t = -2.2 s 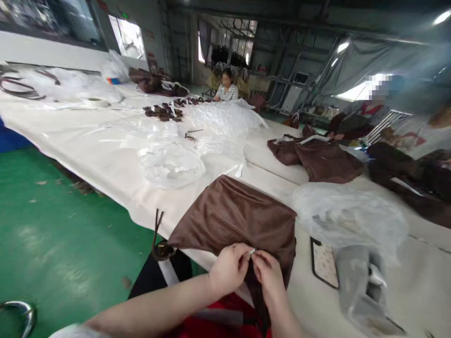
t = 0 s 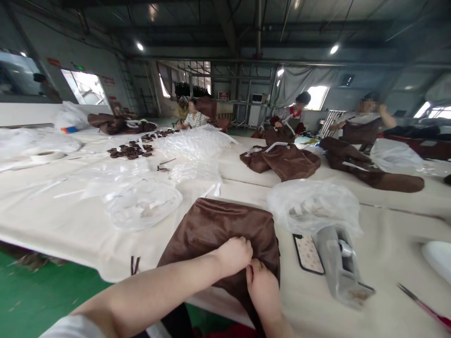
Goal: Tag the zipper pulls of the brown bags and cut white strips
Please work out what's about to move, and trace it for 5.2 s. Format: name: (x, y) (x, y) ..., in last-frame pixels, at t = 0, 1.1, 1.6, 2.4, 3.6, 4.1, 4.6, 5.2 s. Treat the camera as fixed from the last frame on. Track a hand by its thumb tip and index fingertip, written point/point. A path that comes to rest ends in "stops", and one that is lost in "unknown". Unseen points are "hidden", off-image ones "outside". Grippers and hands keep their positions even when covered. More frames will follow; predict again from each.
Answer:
brown suede shoulder bag: (225, 242) (222, 241) (223, 242) (224, 243) (220, 241) (231, 251) (228, 246) (234, 249)
left hand: (246, 256)/(246, 257) (247, 255)/(247, 251) (246, 255)/(244, 248) (223, 275)/(226, 233) (225, 270)/(226, 234) (228, 271)/(225, 234) (224, 264)/(222, 231) (182, 249)/(179, 245)
right hand: (251, 265)/(248, 270) (250, 271)/(246, 275) (249, 270)/(246, 276) (240, 260)/(237, 260) (237, 267)/(230, 256) unknown

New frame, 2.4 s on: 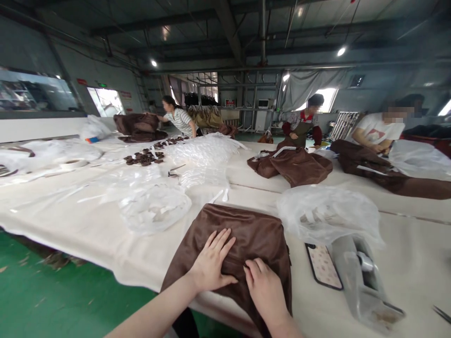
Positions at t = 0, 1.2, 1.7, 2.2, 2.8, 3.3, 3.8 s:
brown suede shoulder bag: (233, 250) (229, 248) (240, 259) (237, 253) (243, 257) (201, 190) (254, 234)
left hand: (232, 284)/(235, 240) (234, 279)/(235, 241) (237, 280)/(234, 241) (233, 272)/(231, 237) (191, 255)/(189, 251) (198, 164)/(210, 161) (249, 239)/(251, 225)

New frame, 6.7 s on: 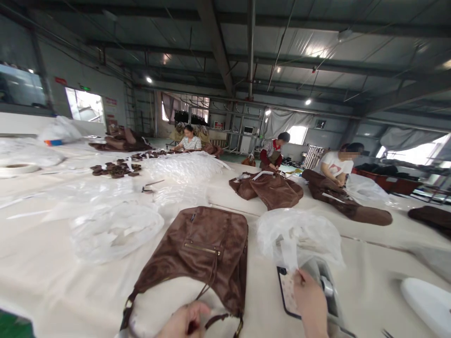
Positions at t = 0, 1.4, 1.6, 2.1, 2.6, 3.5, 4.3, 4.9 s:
white paper strip: (290, 257) outside outside outside outside outside outside outside
left hand: (206, 329)/(209, 320) (207, 324)/outside (215, 330)/outside (188, 326)/outside outside outside (206, 333)/outside (211, 325)/(206, 337)
right hand: (297, 273)/(294, 272) outside (224, 337)/(222, 336) outside (234, 324)/(235, 320) (230, 325)/(221, 332) (225, 336)/(223, 318) (233, 336)/(224, 333)

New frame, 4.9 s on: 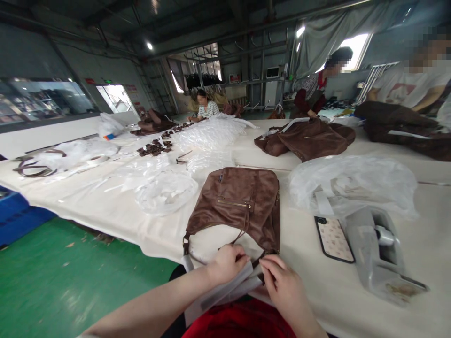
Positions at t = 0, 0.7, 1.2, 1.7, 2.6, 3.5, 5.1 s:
white paper strip: (222, 292) (236, 280) (240, 287) (229, 279) (257, 270) (259, 260) (260, 260)
left hand: (247, 258)/(245, 265) (260, 249)/(255, 257) (264, 255)/(261, 262) (266, 252)/(260, 261) (255, 266)/(255, 267) (254, 260)/(256, 272) (255, 263)/(258, 276)
right hand: (267, 267)/(259, 264) (283, 267)/(278, 265) (280, 267)/(274, 265) (262, 259)/(259, 272) (262, 260)/(257, 265) (257, 260)/(254, 267) (342, 288)/(341, 293)

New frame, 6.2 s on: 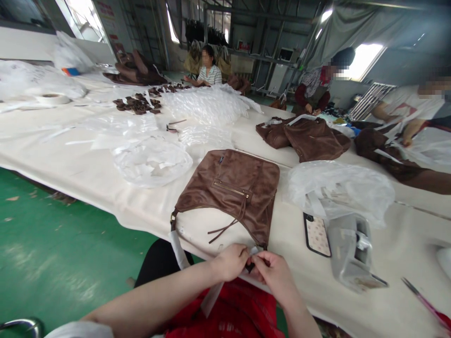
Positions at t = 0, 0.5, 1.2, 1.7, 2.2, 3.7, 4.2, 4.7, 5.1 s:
white paper strip: (253, 252) (252, 259) (249, 259) (247, 259) (250, 263) hidden hidden (242, 261) hidden
white paper strip: hidden hidden hidden hidden hidden (321, 206) (233, 231) (205, 252) (205, 272)
left hand: (251, 252)/(248, 263) (249, 266)/(243, 271) (240, 268)/(241, 269) (238, 277)/(245, 262) (248, 267)/(242, 274) unknown
right hand: (252, 257)/(249, 265) (250, 263)/(247, 275) (255, 256)/(251, 271) (247, 257)/(248, 273) (250, 261)/(248, 275) (319, 214)/(318, 208) (232, 267)/(230, 262) unknown

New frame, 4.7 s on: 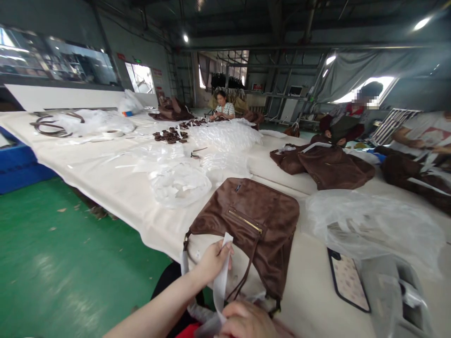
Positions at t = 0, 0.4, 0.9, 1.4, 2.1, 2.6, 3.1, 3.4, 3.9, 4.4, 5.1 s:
brown suede shoulder bag: (248, 223) (248, 222) (250, 228) (253, 236) (255, 234) (255, 233) (255, 235) (258, 235) (255, 237) (254, 235) (250, 234)
white paper strip: (221, 280) (221, 303) (224, 330) (187, 299) (203, 311) (208, 305) (218, 289) (218, 302) (218, 285) (229, 272) (240, 273)
left hand: (234, 243)/(232, 258) (255, 270)/(249, 288) (258, 305)/(255, 337) (220, 272)/(215, 276) (231, 302)/(224, 305) (239, 289)/(223, 296) (252, 269)/(238, 279) (251, 265)/(233, 274) (252, 255)/(238, 266) (262, 250)/(251, 261) (265, 244)/(259, 253)

